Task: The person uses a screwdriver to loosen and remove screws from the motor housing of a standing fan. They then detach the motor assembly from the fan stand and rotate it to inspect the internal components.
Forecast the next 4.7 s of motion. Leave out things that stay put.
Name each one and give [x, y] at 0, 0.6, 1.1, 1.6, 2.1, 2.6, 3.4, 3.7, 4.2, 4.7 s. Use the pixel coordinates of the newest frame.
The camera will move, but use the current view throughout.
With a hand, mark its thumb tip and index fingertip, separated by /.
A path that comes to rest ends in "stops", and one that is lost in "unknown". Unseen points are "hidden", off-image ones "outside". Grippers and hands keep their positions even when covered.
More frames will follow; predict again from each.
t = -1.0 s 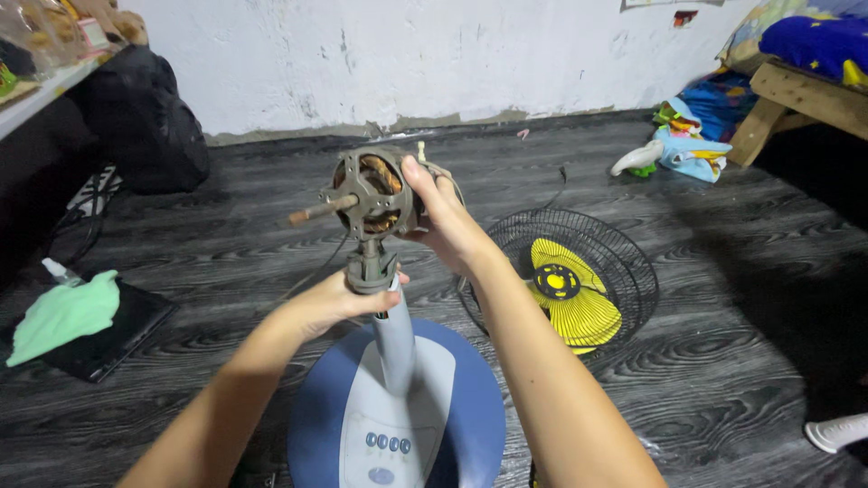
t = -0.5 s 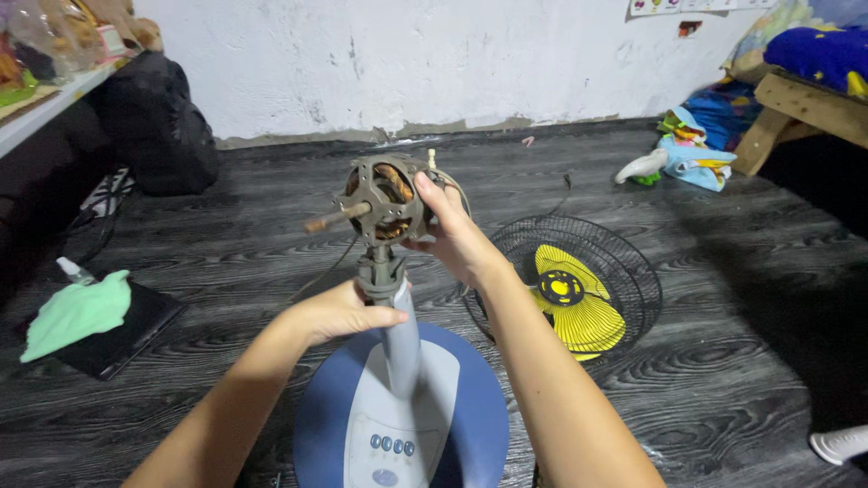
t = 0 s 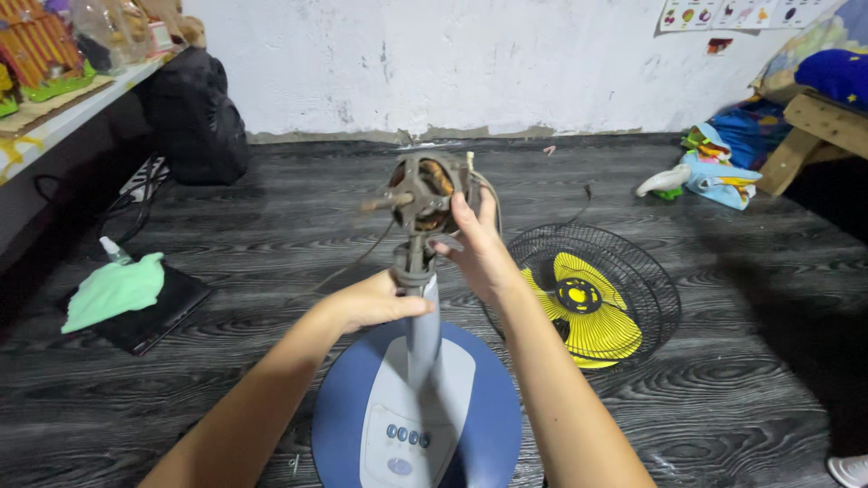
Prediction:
small silver screw: [294, 464] [294, 464] [294, 464] [294, 464] [294, 464] [294, 464] [289, 455] [321, 372] [395, 315] [425, 321]
left hand: [432, 308]/[435, 287] [440, 301]/[441, 283] [418, 305]/[428, 257] [423, 305]/[422, 275] [356, 306]/[361, 291] [299, 452]/[296, 444] [292, 454]/[290, 447] [336, 353]/[336, 343] [392, 322]/[389, 313] [428, 320]/[403, 315]
right hand: [461, 199]/[470, 176] [454, 192]/[481, 178] [448, 204]/[466, 176] [453, 203]/[472, 175] [458, 205]/[463, 177] [449, 199]/[450, 168] [453, 197]/[458, 169] [456, 199]/[458, 172] [457, 201]/[468, 177] [454, 200]/[472, 182]

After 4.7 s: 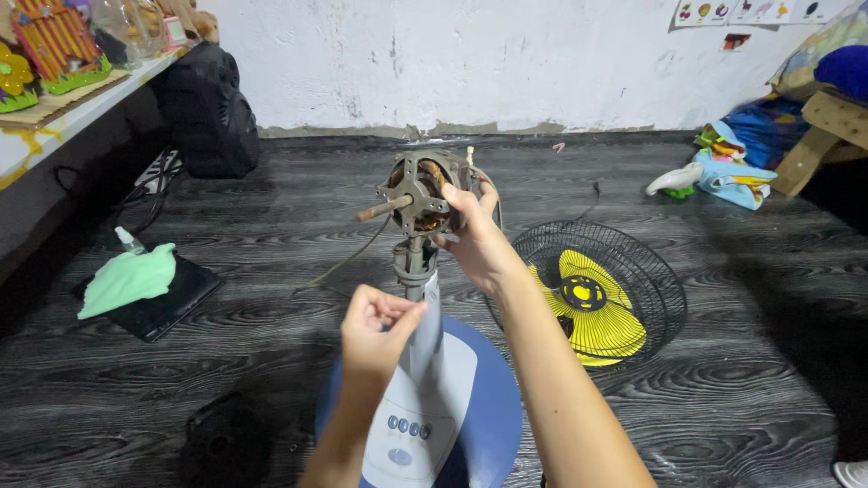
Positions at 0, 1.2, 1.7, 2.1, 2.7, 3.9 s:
small silver screw: [418, 305] [436, 240] [448, 245] [453, 255] [462, 272] [458, 265]
left hand: [426, 307]/[402, 301] [438, 253]/[418, 247] [429, 241]/[407, 216] [433, 249]/[430, 235] [437, 238]/[429, 224] [434, 241]/[425, 227]
right hand: [452, 190]/[472, 173] [447, 245]/[471, 171] [453, 241]/[472, 170] [451, 241]/[477, 177] [454, 278]/[461, 278] [447, 279]/[452, 276]

